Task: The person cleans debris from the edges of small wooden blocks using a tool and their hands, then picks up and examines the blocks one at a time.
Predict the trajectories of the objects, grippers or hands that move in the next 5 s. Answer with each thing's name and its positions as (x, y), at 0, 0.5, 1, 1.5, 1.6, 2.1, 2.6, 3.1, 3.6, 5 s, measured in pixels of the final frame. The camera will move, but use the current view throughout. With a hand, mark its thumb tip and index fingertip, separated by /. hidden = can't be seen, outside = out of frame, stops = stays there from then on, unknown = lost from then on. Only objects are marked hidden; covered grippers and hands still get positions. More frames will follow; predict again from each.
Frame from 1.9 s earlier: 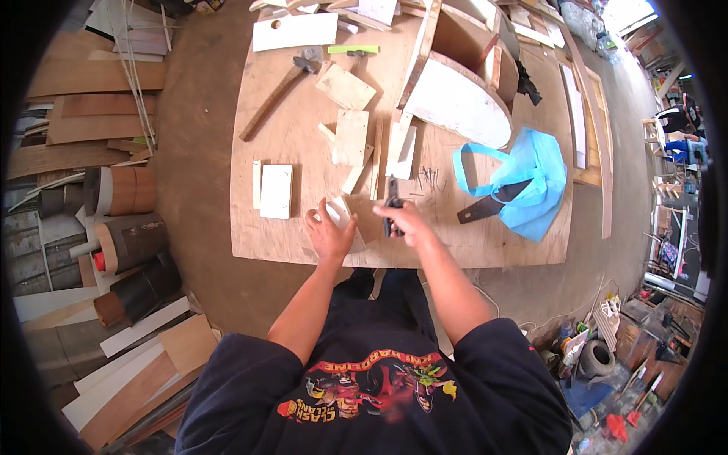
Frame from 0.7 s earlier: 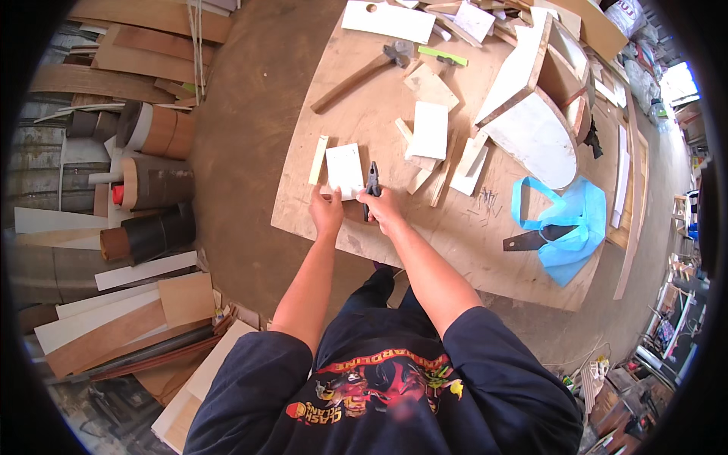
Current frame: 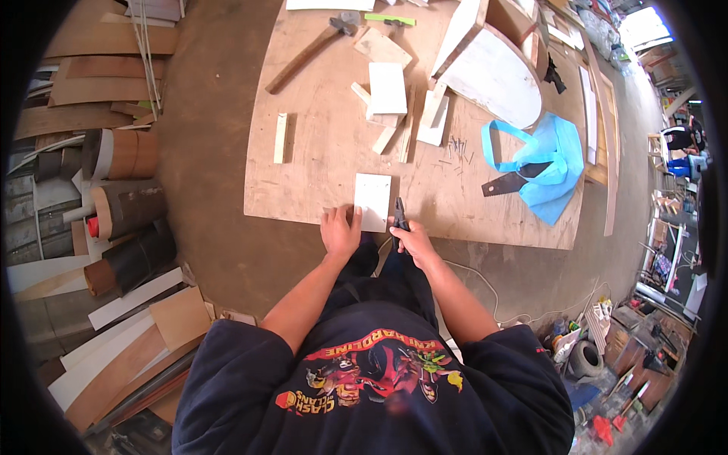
black pliers: (399, 220) (390, 215) (397, 217) (390, 216) (390, 216) (392, 214) (435, 181) (404, 217) (385, 213) (383, 214)
white wooden block with nail holes: (372, 201) (374, 204) (380, 211) (381, 209) (382, 209) (381, 209) (381, 205) (372, 189) (370, 185) (366, 184)
left hand: (359, 212)/(351, 205) (366, 189)/(359, 171) (374, 185)/(365, 167) (374, 184)/(363, 165) (374, 184)/(363, 165) (374, 183)/(362, 165) (391, 206)/(374, 177) (376, 173)/(349, 162) (367, 172)/(351, 160) (358, 173)/(349, 161)
right hand: (392, 227)/(390, 223) (394, 216)/(394, 220) (390, 220)/(393, 225) (384, 220)/(388, 226) (385, 220)/(389, 226) (386, 212)/(389, 226) (430, 173)/(425, 184) (401, 216)/(401, 224) (383, 212)/(387, 225) (378, 212)/(377, 226)

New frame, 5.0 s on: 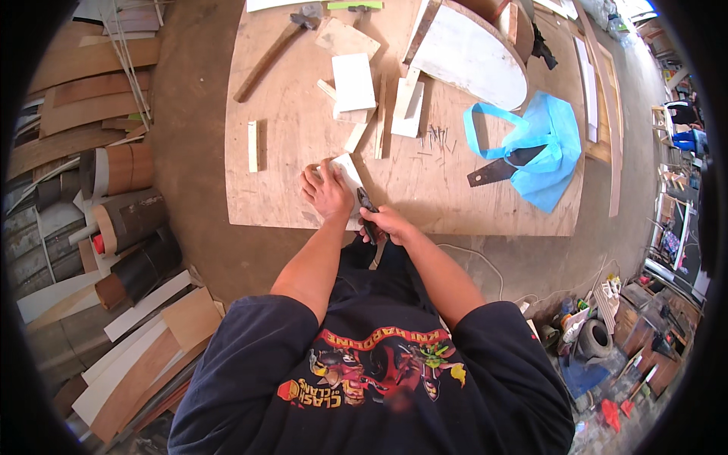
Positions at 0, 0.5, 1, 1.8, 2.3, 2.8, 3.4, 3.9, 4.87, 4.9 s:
black pliers: (366, 210) (365, 211) (368, 211) (408, 163) (383, 163) (330, 181) (362, 210) (367, 219) (362, 215) (362, 215)
white wooden block with nail holes: (346, 182) (346, 181) (347, 181) (344, 176) (355, 81) (358, 96) stops
narrow wooden strip: (253, 146) (253, 146) (253, 146) (253, 146) (253, 146) (253, 146) (331, 196) (344, 195) stops
left hand: (337, 171)/(327, 160) (336, 171)/(327, 160) (337, 171)/(328, 159) (360, 183)/(319, 164) (371, 99)/(330, 79) (268, 153)/(244, 151) (315, 192)/(323, 182) (334, 163)/(316, 147) (329, 152)/(311, 144) (328, 153)/(311, 144)
right hand: (360, 209)/(361, 223) (358, 209)/(361, 223) (362, 208)/(363, 223) (408, 152)/(397, 164) (378, 157)/(375, 171) (323, 181)/(326, 193) (357, 214)/(361, 221) (361, 221)/(367, 231) (353, 223)/(359, 232) (353, 223)/(359, 231)

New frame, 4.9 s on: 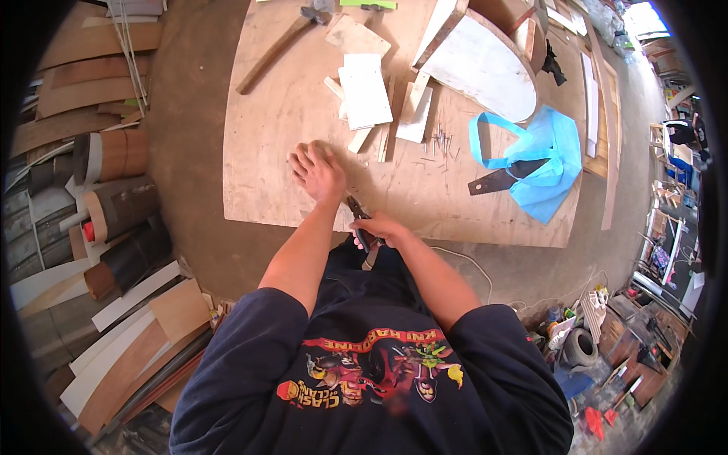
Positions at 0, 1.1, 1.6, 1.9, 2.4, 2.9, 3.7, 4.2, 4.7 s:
narrow wooden strip: (344, 193) (346, 193) hidden hidden hidden (334, 184) stops
left hand: (329, 152)/(312, 142) (329, 152)/(311, 142) (340, 157)/(326, 146) (340, 158)/(334, 148) (340, 160)/(334, 149) (345, 204)/(331, 183) stops

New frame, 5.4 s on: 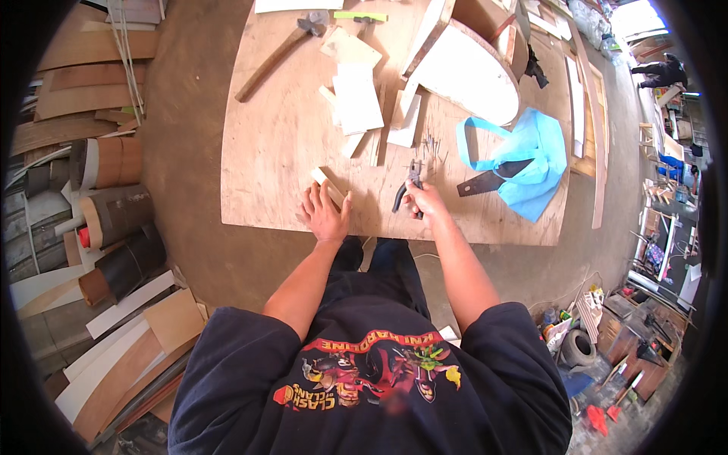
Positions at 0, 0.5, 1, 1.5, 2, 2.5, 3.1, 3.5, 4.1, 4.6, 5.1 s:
black pliers: (412, 185) (389, 192) (393, 169) (395, 183) stops
white wooden block with nail holes: (358, 104) (358, 104) (358, 104) (332, 109) (293, 115) (277, 111) (279, 128) (275, 125) (278, 136) (281, 137) (284, 121)
white wooden block: (355, 69) (355, 69) (355, 69) (355, 69) (350, 83) (305, 106) (306, 113) stops
narrow wooden strip: (329, 187) (331, 180) (316, 162) (319, 169) stops
tan plywood block: (351, 49) (351, 49) (351, 49) (351, 49) (351, 49) (351, 49) (351, 49) (351, 49) (351, 49) (335, 60) (268, 118)
left hand: (346, 197)/(322, 179) (340, 193)/(321, 173) (330, 177)/(312, 159) (317, 124)/(313, 125) (287, 112)/(290, 117) (274, 107)/(292, 111) (266, 123)/(267, 123) (279, 118)/(264, 109) (267, 128)/(254, 126) (281, 127)/(257, 125) (255, 116)/(260, 116)
right hand: (406, 178)/(406, 191) (383, 194)/(389, 196) (380, 168)/(401, 156) (349, 126)/(352, 125) (339, 121)/(375, 100) (306, 144)/(326, 116) (342, 113)/(355, 113) (347, 102)/(354, 96) (346, 83)/(366, 61) (351, 87)/(357, 78) (320, 144)/(330, 112)

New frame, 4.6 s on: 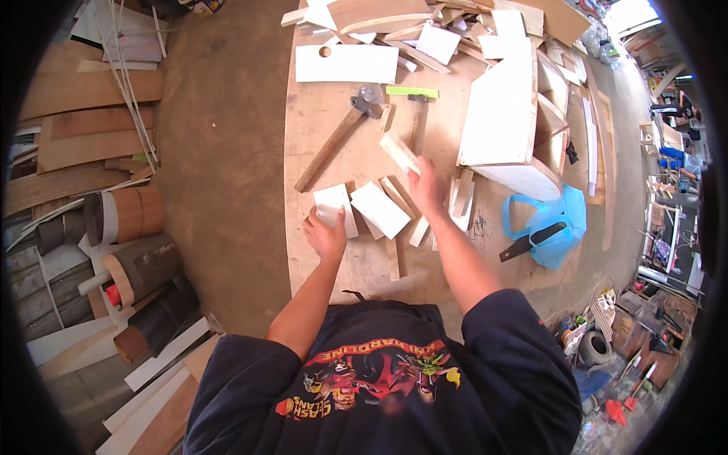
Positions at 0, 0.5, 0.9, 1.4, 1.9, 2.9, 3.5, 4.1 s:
white wooden block with nail holes: (336, 212) (334, 193) (334, 193) (334, 193) (334, 193) (333, 210) (313, 202) (280, 183)
pale wooden block with a white face: (397, 195) (396, 192) (410, 190) stops
tan plywood block: (402, 154) (340, 215) (334, 227) (328, 239) (307, 256) (300, 236) (260, 206) (215, 175)
left hand: (343, 211)/(316, 207) (322, 208)/(323, 203) (311, 212)/(319, 209) (303, 223)/(314, 219) (282, 243)/(294, 236) (297, 207)/(309, 204) (278, 199)/(282, 192) (235, 171)/(248, 166)
right hand: (412, 174)/(417, 165) (385, 229)/(395, 201) (404, 220)/(420, 203) (382, 231)/(386, 212) (339, 230)/(362, 214) (336, 223)/(348, 227) (307, 215)/(312, 207) (253, 195)/(268, 188)

